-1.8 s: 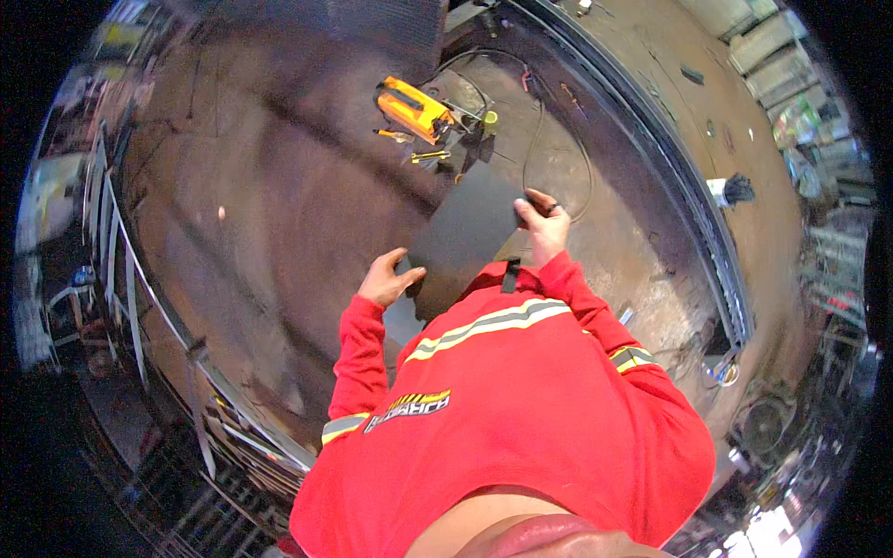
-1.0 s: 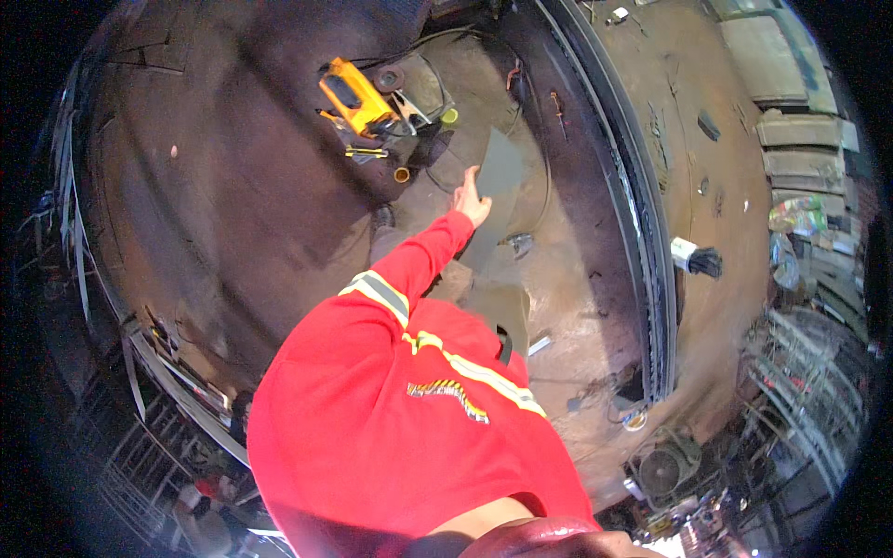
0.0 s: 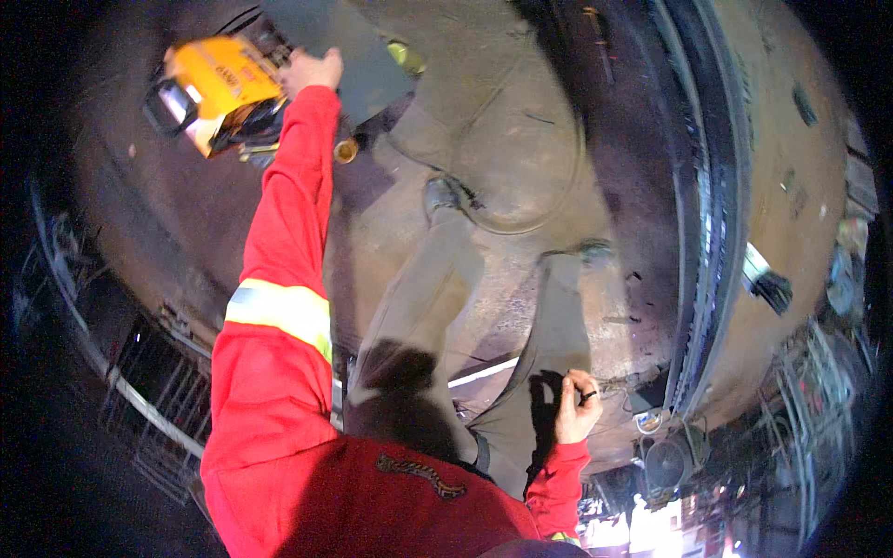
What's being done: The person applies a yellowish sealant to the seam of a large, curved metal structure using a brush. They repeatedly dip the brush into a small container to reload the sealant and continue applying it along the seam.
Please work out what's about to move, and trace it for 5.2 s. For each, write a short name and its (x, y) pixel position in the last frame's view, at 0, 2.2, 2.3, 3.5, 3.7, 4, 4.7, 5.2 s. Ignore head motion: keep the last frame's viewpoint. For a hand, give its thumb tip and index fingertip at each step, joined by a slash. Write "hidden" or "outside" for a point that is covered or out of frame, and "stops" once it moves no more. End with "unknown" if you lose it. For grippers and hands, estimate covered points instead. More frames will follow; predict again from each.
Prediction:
gray flexible sheet: (346, 53) (339, 27) stops
yellow-handled brush: hidden hidden hidden (587, 242) (710, 266) (766, 283) (775, 261) (793, 241)
small black-sleeved sealant cup: (345, 149) (353, 145) (352, 145) (645, 144) (713, 179) (754, 225) (764, 224) (775, 213)
left hand: (330, 52)/(298, 52) (268, 118)/(270, 116) (262, 121)/(265, 120) (483, 268)/(483, 249) (677, 259)/(694, 250) (748, 259)/(758, 266) (772, 260)/(780, 261) (800, 242)/(803, 236)
right hand: (568, 379)/(570, 380) (362, 155)/(357, 127) (361, 156)/(356, 127) (633, 145)/(663, 117) (694, 173)/(731, 166) (733, 212)/(768, 213) (743, 210)/(775, 211) (761, 207)/(787, 211)

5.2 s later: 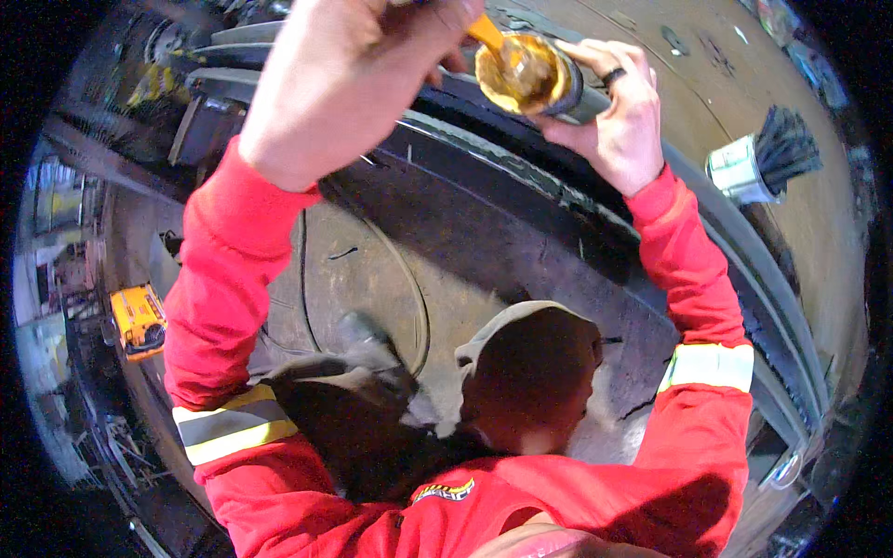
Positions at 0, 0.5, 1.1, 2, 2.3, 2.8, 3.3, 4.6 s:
yellow-handled brush: (486, 33) (577, 83) (438, 40) outside (253, 2) (332, 44) (332, 74) (375, 75)
small black-sleeved sealant cup: (530, 78) (579, 108) (570, 96) (545, 80) (536, 84) (504, 34) (598, 43) (625, 70)
left hand: (480, 7)/outside (581, 68)/(574, 41) (382, 11)/(393, 2) (165, 21)/outside (202, 26)/(238, 10) (258, 50)/(284, 51) (265, 72)/(281, 72) (375, 46)/(362, 41)
right hand: (549, 111)/(559, 46) (591, 141)/(610, 85) (576, 133)/(597, 75) (545, 128)/(581, 76) (534, 131)/(571, 77) (504, 85)/(542, 43) (584, 82)/(613, 52) (609, 106)/(636, 82)

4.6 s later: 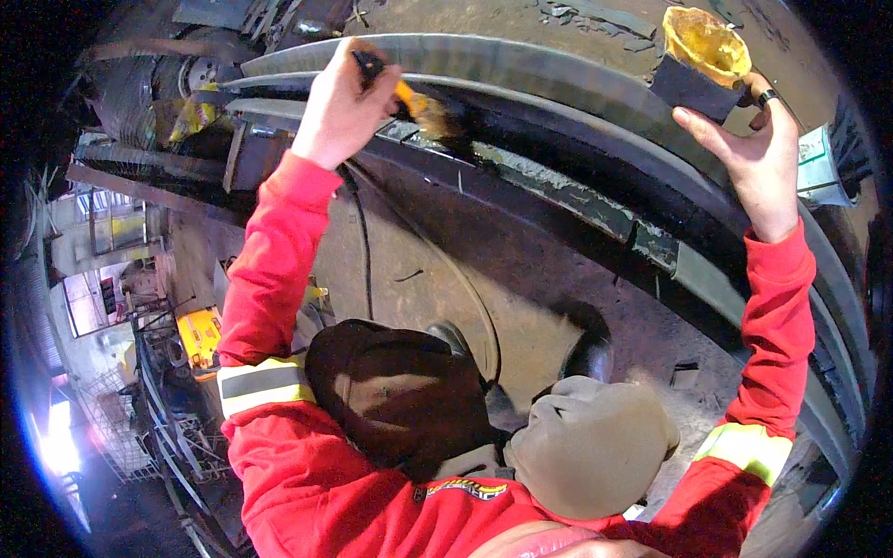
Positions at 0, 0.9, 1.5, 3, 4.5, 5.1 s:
yellow-handled brush: (407, 98) (441, 103) (423, 123) (542, 100) (390, 125) (377, 94)
left hand: (399, 65)/(384, 60) (440, 71)/(421, 60) (434, 71)/(420, 55) (562, 95)/(551, 66) (398, 95)/(383, 79) (371, 62)/(360, 57)

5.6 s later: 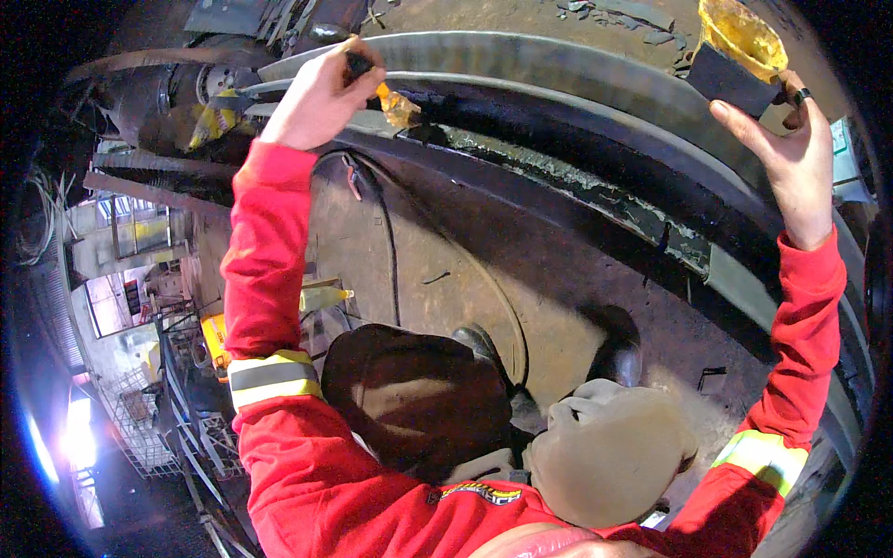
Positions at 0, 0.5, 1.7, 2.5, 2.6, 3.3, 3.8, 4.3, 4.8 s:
yellow-handled brush: (384, 93) (354, 114) (736, 59) (624, 8) (562, 4) outside (480, 98) (495, 126) (590, 103)
small black-sleeved sealant cup: (737, 59) (746, 67) (731, 100) (695, 84) (695, 77) (702, 59) (717, 57) (739, 75) (773, 96)
left hand: (375, 68)/(374, 63) (333, 103)/(344, 97) (752, 86)/(742, 35) outside outside outside (386, 60)/(403, 64) (510, 71)/(494, 47) (617, 100)/(610, 77)
right hand: (725, 108)/(743, 75) (728, 113)/(762, 65) (722, 132)/(757, 61) (705, 130)/(738, 61) (704, 128)/(736, 63) (702, 112)/(742, 71) (713, 103)/(751, 75) (738, 101)/(774, 84) (763, 99)/(786, 72)

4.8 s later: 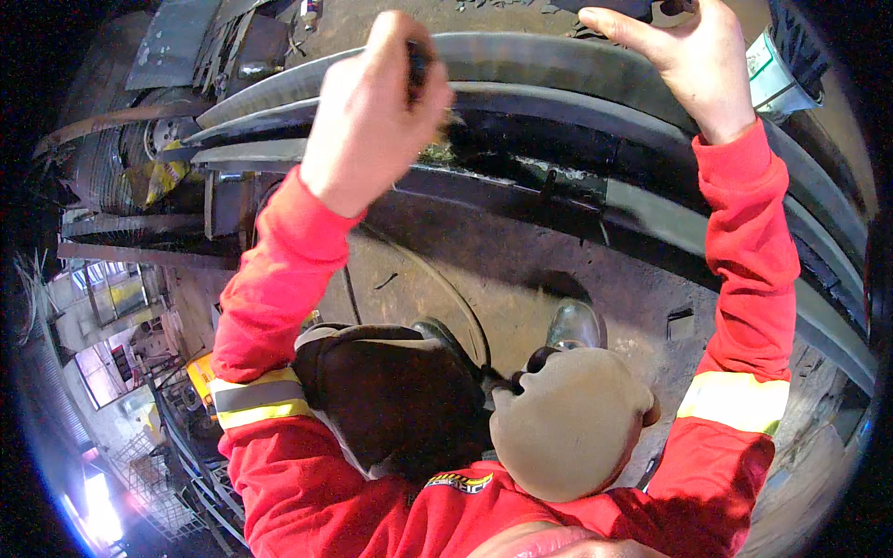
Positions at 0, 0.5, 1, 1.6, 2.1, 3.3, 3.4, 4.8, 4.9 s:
yellow-handled brush: (423, 86) (467, 77) (433, 133) (443, 107) (349, 104) (544, 156) (531, 136) (577, 174) (555, 184)
left hand: (450, 75)/(434, 58) (495, 77)/(480, 60) (446, 67)/(435, 49) (460, 90)/(445, 70) (367, 82)/(353, 66) (546, 123)/(540, 108) (526, 87)/(515, 68) (587, 149)/(560, 162) (567, 158)/(546, 168)

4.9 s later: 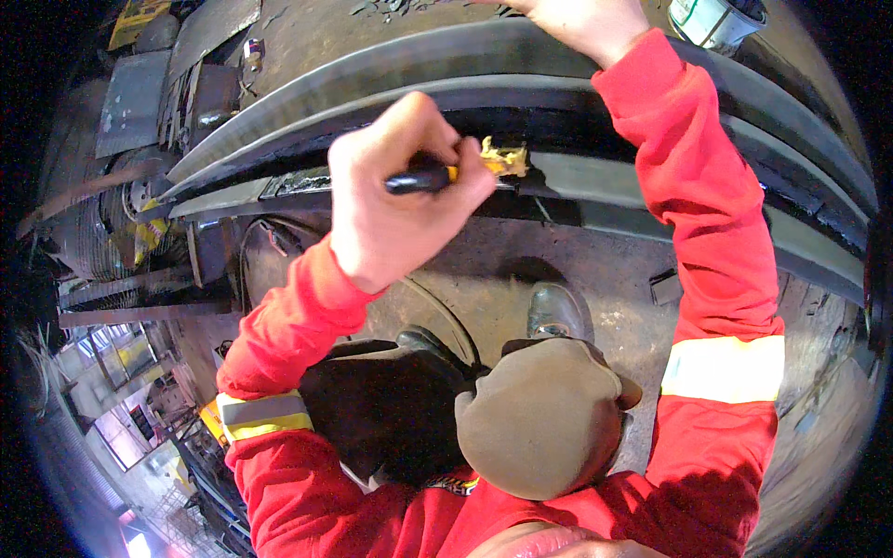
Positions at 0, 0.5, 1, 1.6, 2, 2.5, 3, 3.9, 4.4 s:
yellow-handled brush: (455, 172) (449, 140) (409, 139) (390, 146) (397, 111) (418, 115) (356, 180) (345, 133) (336, 89)
left hand: (467, 142)/(437, 159) (463, 124)/(439, 129) (438, 134)/(403, 138) (421, 140)/(387, 142) (425, 100)/(402, 108) (417, 101)/(397, 95) (369, 187)/(354, 179) (317, 57)/(283, 34) (350, 58)/(315, 35)
right hand: outside outside outside outside outside outside outside (483, 28)/outside (475, 30)/outside

